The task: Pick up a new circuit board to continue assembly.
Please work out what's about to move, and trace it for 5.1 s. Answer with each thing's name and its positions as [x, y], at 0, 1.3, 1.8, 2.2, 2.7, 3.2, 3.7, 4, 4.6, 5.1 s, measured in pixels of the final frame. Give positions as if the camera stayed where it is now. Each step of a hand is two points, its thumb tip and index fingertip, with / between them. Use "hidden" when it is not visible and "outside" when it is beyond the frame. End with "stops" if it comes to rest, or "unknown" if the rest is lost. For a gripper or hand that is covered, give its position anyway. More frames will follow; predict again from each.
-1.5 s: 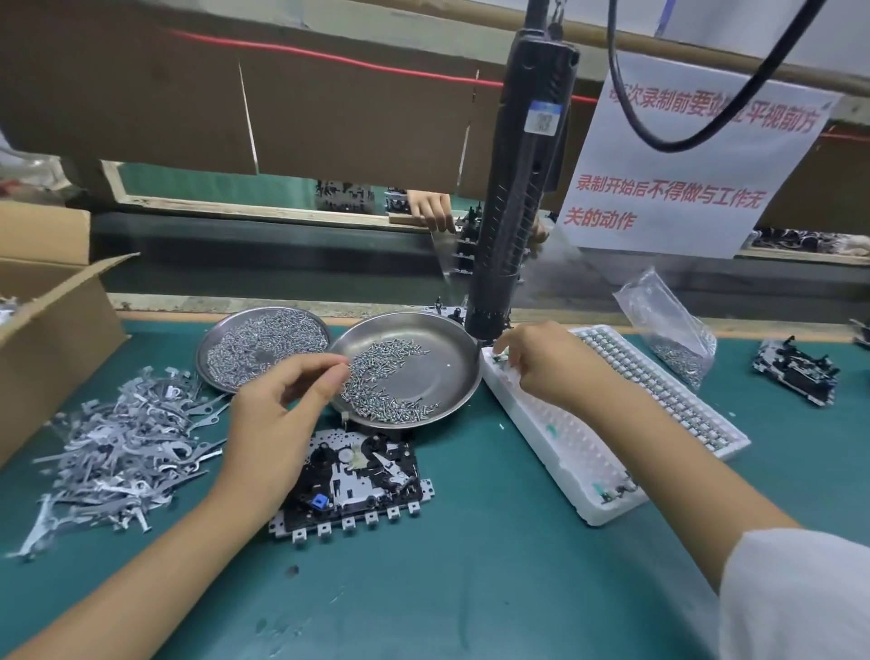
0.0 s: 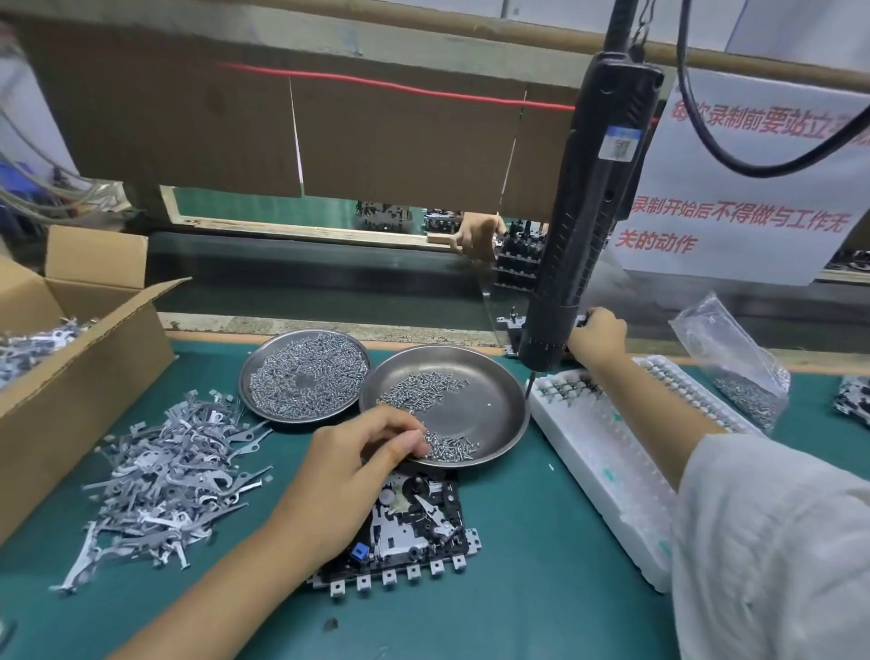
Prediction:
white foam component tray: [646, 456] [646, 456] [684, 467] [655, 437] [633, 435] [641, 436] stops
steel dish partly filled with screws: [443, 406] [445, 378] [439, 373] stops
small green and silver component: hidden hidden hidden hidden hidden hidden hidden [541, 415] [447, 451] [450, 454]
left hand: [415, 436]/[431, 437] [415, 436]/[429, 433] [417, 439]/[431, 438] [419, 439]/[432, 438] [419, 437]/[432, 438] [421, 440]/[433, 434] [423, 443]/[436, 428] [424, 440]/[436, 427] [439, 458]/[451, 432] [444, 461]/[454, 443]
right hand: [564, 321]/[575, 333] [498, 340]/[499, 340] [542, 433]/[597, 450] [524, 384]/[556, 403] [553, 361]/[551, 373] [543, 346]/[530, 348] [547, 346]/[553, 358] [538, 432]/[545, 418] [452, 467]/[452, 437] [451, 462]/[447, 438]

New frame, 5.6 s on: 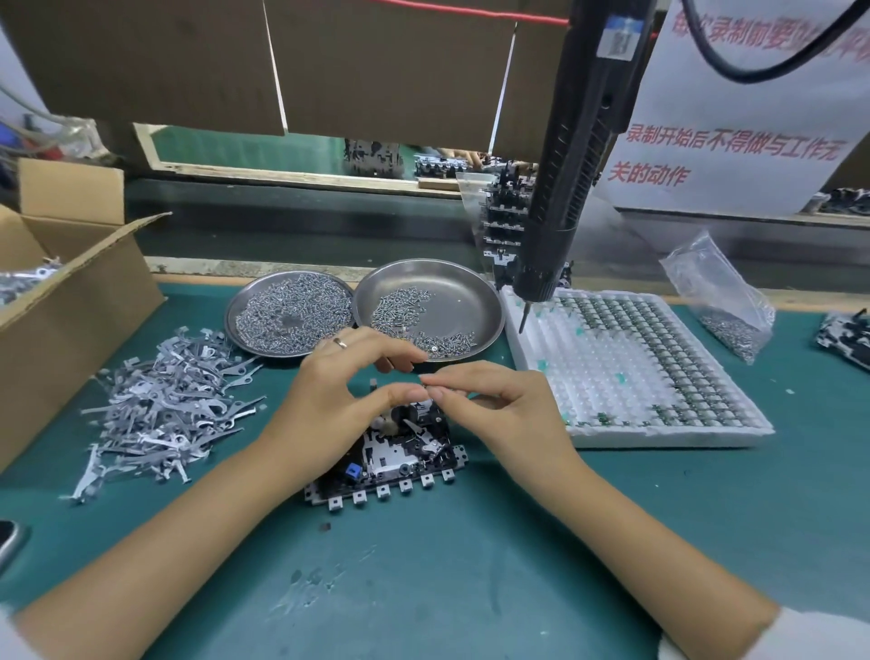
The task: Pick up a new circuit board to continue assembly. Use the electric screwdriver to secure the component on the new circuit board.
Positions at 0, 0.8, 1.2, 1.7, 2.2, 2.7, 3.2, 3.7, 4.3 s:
black electric screwdriver: [583, 125] [583, 125] [583, 125] [583, 125] [559, 151] [498, 223] [489, 226] [494, 229] [515, 220]
small green and silver component: [426, 386] [384, 454] [381, 466] [391, 462] stops
left hand: [431, 392]/[427, 356] [346, 383]/[362, 392] [386, 469]/[391, 435] [399, 476]/[400, 448] [399, 479]/[400, 451] [399, 480]/[399, 453] [399, 479]/[394, 454] [398, 479]/[393, 456] [396, 480]/[400, 451]
right hand: [427, 393]/[421, 377] [391, 467]/[379, 458] [389, 474]/[381, 454] [446, 396]/[429, 371] [488, 142]/[530, 136] [404, 262]/[418, 275] [386, 274]/[405, 277] [390, 278]/[408, 276] [410, 268]/[430, 272]

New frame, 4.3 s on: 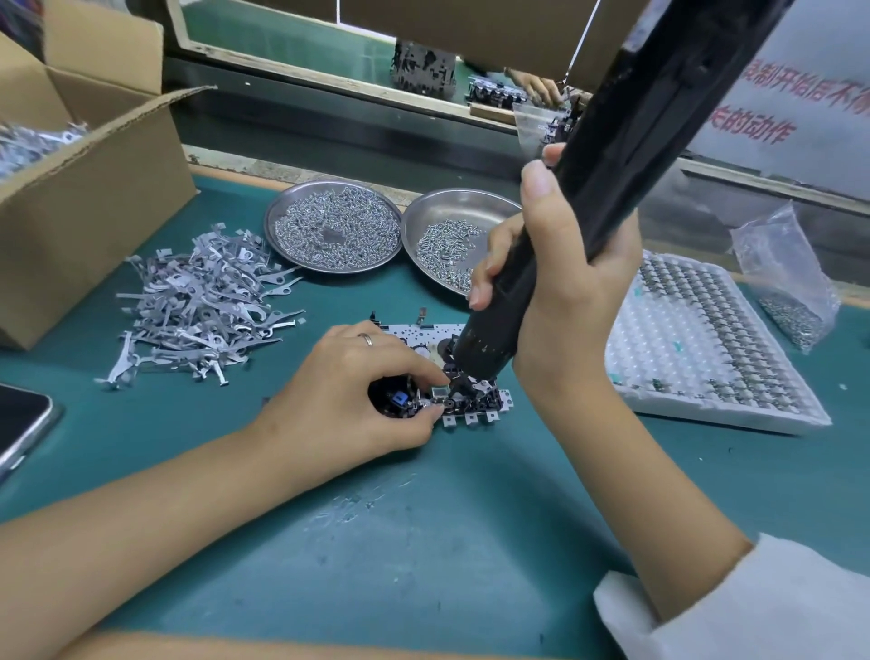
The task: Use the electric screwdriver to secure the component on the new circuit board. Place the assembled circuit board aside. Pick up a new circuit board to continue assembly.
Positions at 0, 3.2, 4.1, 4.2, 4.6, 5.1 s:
black and silver circuit board assembly: hidden [559, 65] [466, 384] [457, 381] [464, 362] [465, 360]
black electric screwdriver: [623, 147] [729, 42] stops
left hand: [443, 413]/[448, 385] [576, 66]/[571, 48] [453, 349]/[423, 330] [442, 332]/[409, 304] [276, 308]/[280, 292] [328, 297]/[339, 303]
right hand: [516, 176]/[535, 185] [554, 361]/[582, 284] [455, 438]/[451, 372] [454, 438]/[442, 378] [462, 394]/[442, 355] [466, 390]/[452, 358]

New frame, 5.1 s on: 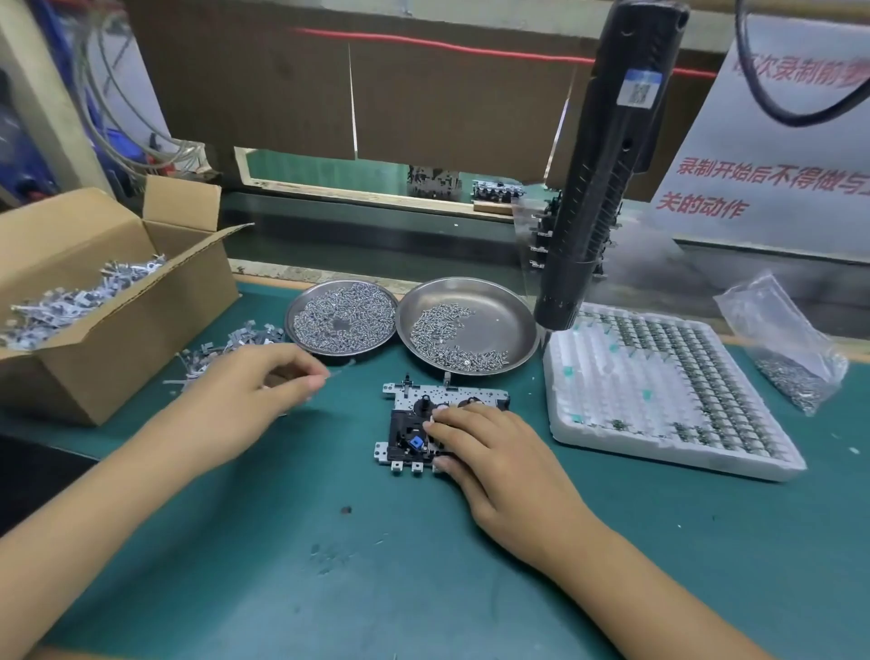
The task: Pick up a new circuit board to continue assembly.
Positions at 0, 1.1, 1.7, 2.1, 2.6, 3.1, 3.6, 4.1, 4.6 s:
black and silver circuit board assembly: [439, 429] [457, 420] stops
flat silver metal lever: [333, 370] [464, 425] stops
left hand: [322, 378]/[329, 383] [456, 417]/[461, 417] [464, 421]/[467, 421] [468, 426]/[469, 426] [470, 428]/[463, 427] [470, 428]/[464, 424] [357, 337]/[356, 323] [356, 317]/[357, 313] [355, 315]/[357, 318]
right hand: [439, 456]/[430, 427] [480, 418]/[466, 404] [485, 426]/[467, 412] [482, 432]/[471, 416] [481, 437]/[475, 436] [504, 398]/[486, 394] [502, 404]/[482, 399] stops

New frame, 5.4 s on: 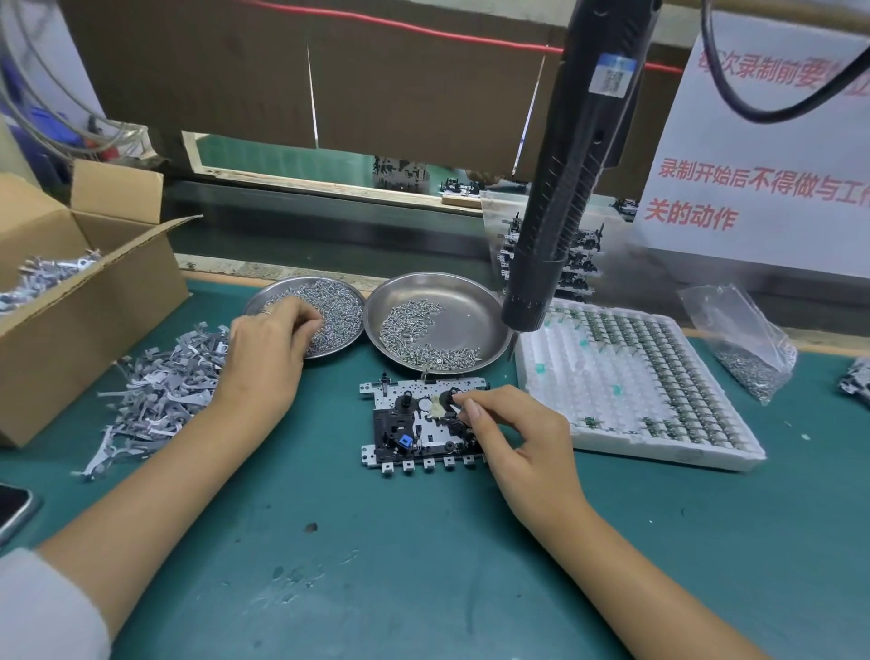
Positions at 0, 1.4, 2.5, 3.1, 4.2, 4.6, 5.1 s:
left hand: [314, 316]/[313, 318] [423, 371]/[419, 359] [441, 389]/[430, 357] [446, 394]/[444, 360] [423, 370]/[424, 350] [426, 373]/[429, 352] [429, 376]/[433, 354]
right hand: [471, 403]/[451, 400] [447, 336]/[449, 343] [446, 374]/[450, 353] [439, 383]/[438, 362] [680, 417]/[624, 388] [664, 412]/[623, 380] [680, 399]/[655, 370]

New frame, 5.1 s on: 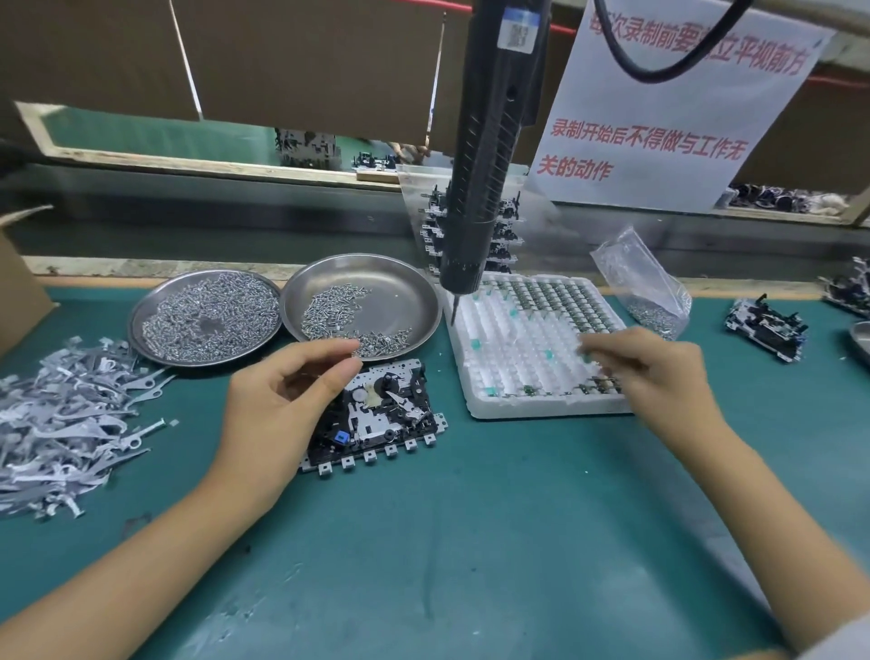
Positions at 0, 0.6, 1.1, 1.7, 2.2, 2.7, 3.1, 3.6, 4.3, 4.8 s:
black electric screwdriver: [492, 118] [492, 118] [492, 118] [492, 118] [492, 118] [492, 118] [492, 118] [492, 118] [492, 118] [460, 153]
small green and silver component: [586, 352] [380, 357] [378, 371] [384, 370] [375, 375] [377, 401] [366, 428] [363, 428] [375, 429] [374, 425]
left hand: [357, 366]/[359, 342] [373, 376]/[378, 350] [380, 384]/[382, 354] [381, 387]/[385, 364] [383, 385]/[379, 350] [373, 407]/[377, 364] [329, 367]/[353, 362] [362, 428]/[368, 393] [377, 442]/[381, 415] [377, 438]/[384, 413]
right hand: [601, 355]/[578, 330] [400, 363]/[386, 343] [389, 386]/[380, 365] [392, 379]/[385, 358] [386, 386]/[375, 363] [385, 410]/[373, 389] [379, 435]/[367, 425] [378, 439]/[363, 428] [449, 326]/[450, 289] [409, 172]/[457, 143]

